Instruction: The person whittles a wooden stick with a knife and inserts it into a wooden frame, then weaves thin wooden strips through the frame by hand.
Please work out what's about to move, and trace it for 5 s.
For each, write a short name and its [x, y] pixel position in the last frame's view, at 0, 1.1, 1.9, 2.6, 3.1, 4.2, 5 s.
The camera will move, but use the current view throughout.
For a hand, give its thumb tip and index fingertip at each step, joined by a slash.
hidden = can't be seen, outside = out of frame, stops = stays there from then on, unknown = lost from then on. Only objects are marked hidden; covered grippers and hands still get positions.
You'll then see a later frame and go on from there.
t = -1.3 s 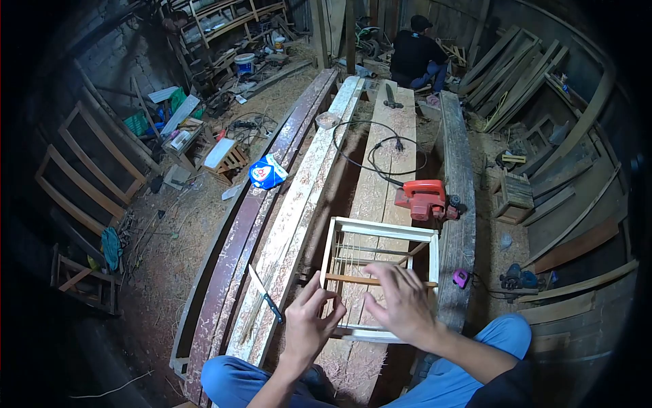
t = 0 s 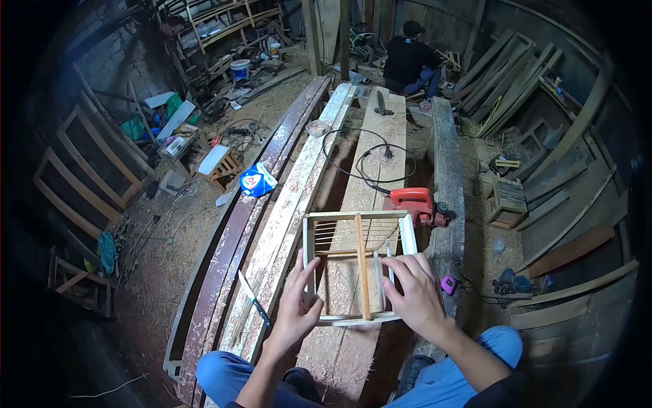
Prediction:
wooden cage frame: [359, 266] [359, 274] [368, 296] stops
thin wooden strip: hidden [367, 245] [377, 275] [374, 277] [376, 276] [377, 279] [379, 272]
left hand: [318, 299]/[318, 257] [316, 267]/[334, 238] [316, 295]/[343, 262] [322, 296]/[345, 265] [332, 288]/[343, 269] [361, 285]/[367, 273] [354, 277]/[356, 267]
right hand: [386, 279]/[385, 259] [394, 259]/[396, 254] [408, 284]/[408, 281] [407, 291]/[402, 287] [402, 284]/[402, 280] [389, 280]/[392, 280] [396, 276]/[397, 271]

